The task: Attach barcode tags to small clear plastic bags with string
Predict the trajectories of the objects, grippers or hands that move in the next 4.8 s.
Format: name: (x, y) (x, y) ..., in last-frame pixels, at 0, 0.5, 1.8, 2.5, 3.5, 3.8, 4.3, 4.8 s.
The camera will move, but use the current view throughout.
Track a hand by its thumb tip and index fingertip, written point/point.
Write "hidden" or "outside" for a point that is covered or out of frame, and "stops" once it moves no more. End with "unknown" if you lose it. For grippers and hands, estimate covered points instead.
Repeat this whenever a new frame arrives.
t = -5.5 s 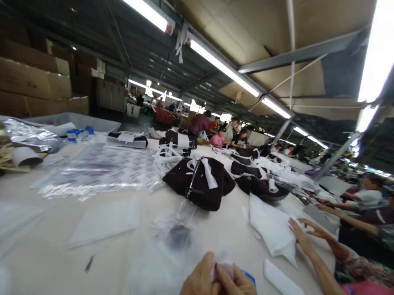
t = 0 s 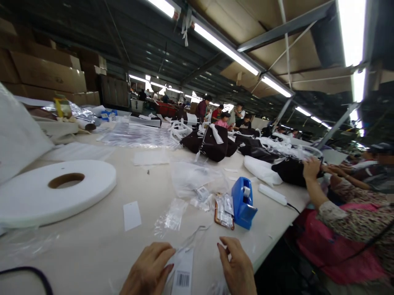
white barcode tag with string: (171, 264) (153, 275) stops
small clear plastic bag: (171, 217) (169, 219) (163, 232) (164, 233) (160, 233) (164, 242) (164, 224) (159, 252)
left hand: (169, 261)/(176, 251) (145, 227)/(148, 223) (154, 235)/(153, 238) (155, 230)/(150, 241) (157, 226)/(160, 237) (161, 231)/(166, 244) (151, 222)/(157, 232) (161, 240)/(159, 246)
right hand: (219, 245)/(217, 241) (168, 227)/(170, 220) (171, 213)/(168, 223) (175, 219)/(175, 222) (162, 219)/(162, 219) (165, 226)/(170, 234) (167, 204)/(169, 204) (164, 229)/(169, 234)

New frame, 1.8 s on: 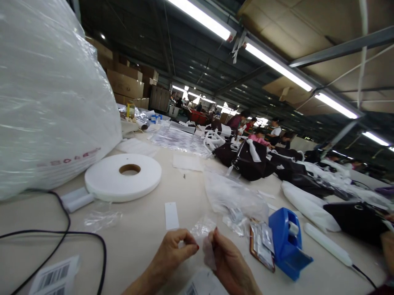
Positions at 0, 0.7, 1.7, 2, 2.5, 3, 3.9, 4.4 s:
small clear plastic bag: (206, 247) (201, 247) (201, 246) (204, 258) (203, 238) (200, 268) (210, 264) (211, 268)
left hand: (198, 247)/(196, 250) (197, 241)/(191, 250) (199, 238)/(200, 251) (203, 245)/(205, 261) (193, 231)/(196, 243) (205, 255)/(201, 261) (207, 263)/(203, 268) (212, 280)/(210, 274)
right hand: (218, 231)/(212, 240) (214, 236)/(212, 238) (206, 232)/(203, 231) (209, 242)/(210, 251) (209, 218)/(209, 217) (208, 244)/(210, 251) (211, 265)/(212, 255) (214, 269)/(214, 261)

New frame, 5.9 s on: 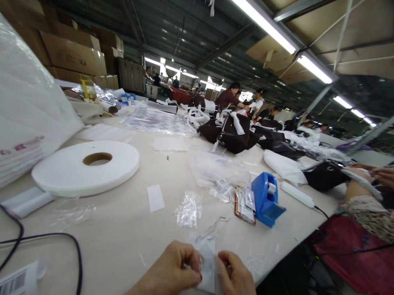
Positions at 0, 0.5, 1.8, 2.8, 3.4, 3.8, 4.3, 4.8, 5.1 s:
white barcode tag: (208, 266) (207, 265) (237, 252) (221, 254) (215, 248) (212, 247) (211, 246) (211, 249) (212, 253)
small clear plastic bag: (201, 259) (198, 264) (213, 267) (210, 269) (203, 266) (200, 267) (200, 268) (200, 270) (201, 274)
left hand: (197, 280)/(196, 278) (206, 279)/(204, 285) (205, 280)/(206, 283) (218, 249)/(208, 251) (212, 245)/(202, 247) (208, 243)/(201, 247) (207, 243)/(200, 246) (207, 244)/(199, 247) (209, 248)/(201, 251)
right hand: (218, 257)/(215, 260) (215, 243)/(215, 248) (239, 242)/(239, 244) (232, 245)/(230, 243) (210, 252)/(213, 230) (213, 247)/(214, 237) (209, 258)/(212, 246) (206, 267)/(211, 247) (206, 266)/(212, 250)

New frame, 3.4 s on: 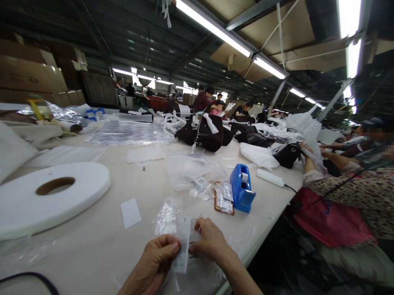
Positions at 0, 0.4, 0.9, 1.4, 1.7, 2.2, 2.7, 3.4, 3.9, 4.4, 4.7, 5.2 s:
white barcode tag: (182, 246) (181, 246) (180, 246) (180, 249) (180, 251) (181, 249) (182, 254) (187, 246) (182, 248) (180, 244) (185, 243) (188, 245)
small clear plastic bag: (177, 267) (175, 269) (175, 271) (174, 273) (175, 276) (174, 275) (176, 269) (181, 267) (177, 264) (176, 260) (181, 259) (185, 257)
thin white string: (193, 231) (191, 232) (190, 233) (190, 234) (191, 234) (191, 234) (189, 234) (197, 220) (186, 216) (186, 210) (193, 208) (199, 214)
left hand: (184, 244)/(177, 249) (182, 244)/(176, 250) (180, 244)/(175, 250) (180, 245)/(174, 251) (182, 248)/(177, 253) (182, 245)/(176, 251) (182, 248)/(175, 254) (185, 251)/(179, 256) (180, 249)/(178, 253) (178, 250)/(178, 253) (182, 250)/(180, 254) (186, 253)/(185, 261)
right hand: (193, 253)/(195, 230) (195, 247)/(196, 236) (192, 259)/(194, 246) (189, 269)/(194, 248) (189, 268)/(194, 251) (194, 263)/(193, 252) (193, 234)/(187, 237) (201, 210)/(195, 212) (193, 202)/(186, 206) (194, 191)/(190, 192) (198, 184)/(201, 187) (208, 194)/(210, 194)

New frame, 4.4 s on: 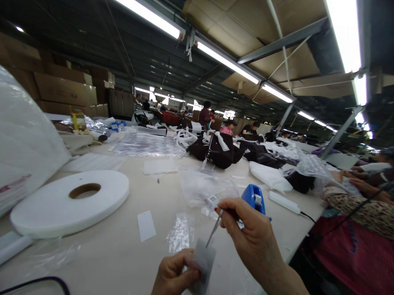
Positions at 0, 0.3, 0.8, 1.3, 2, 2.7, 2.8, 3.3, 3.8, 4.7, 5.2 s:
white barcode tag: (202, 265) (204, 265) (207, 268) (211, 268) (207, 266) (207, 269) (204, 268) (206, 271) (238, 236) (228, 248) (226, 250)
small clear plastic bag: (197, 283) (200, 283) (202, 281) (205, 281) (200, 278) (204, 283) (202, 284) (206, 292) (208, 279) (214, 287) (214, 287)
thin white string: (214, 229) (217, 228) (223, 234) (228, 233) (222, 234) (221, 228) (216, 225) hidden hidden hidden hidden
left hand: (199, 272)/(198, 276) (201, 273)/(197, 278) (204, 276)/(202, 286) (206, 284)/(204, 291) (209, 294)/(207, 291) (207, 287)/(205, 290) (206, 282)/(203, 286) (207, 286)/(203, 291) (209, 288)/(204, 293) (212, 291)/outside (214, 291)/(211, 288)
right hand: (221, 210)/(217, 211) (222, 203)/(223, 207) (232, 215)/(231, 215) (234, 215)/(234, 216) (229, 217)/(229, 215) (227, 205)/(229, 204) (228, 218)/(228, 209) (204, 265)/(206, 279) (235, 241)/(235, 238) (225, 255)/(224, 261) (225, 253)/(224, 260)

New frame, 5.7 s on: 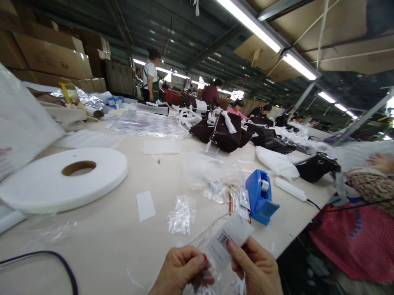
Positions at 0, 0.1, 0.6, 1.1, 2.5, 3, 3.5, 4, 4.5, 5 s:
white barcode tag: (228, 238) (229, 238) (229, 238) (228, 238) (229, 241) (225, 246) (225, 243) (224, 243) (211, 253) (210, 253)
small clear plastic bag: (209, 270) (209, 271) (211, 271) (212, 275) (210, 277) (210, 282) (213, 283) (207, 283) (213, 294) outside
left hand: (207, 256)/(208, 268) (207, 256)/(208, 267) (208, 256)/(208, 269) (211, 257)/(210, 274) (209, 256)/(208, 270) (210, 257)/(208, 270) (213, 261)/(209, 276) (204, 261)/(209, 264) (201, 240)/(215, 251) (202, 243)/(216, 259)
right hand: (229, 242)/(224, 242) (228, 241)/(224, 240) (226, 242)/(222, 242) (227, 239)/(222, 237) (229, 243)/(225, 244) (225, 245)/(222, 250) (227, 244)/(223, 246) (224, 244)/(220, 243) (215, 255)/(209, 251) (212, 253)/(205, 250)

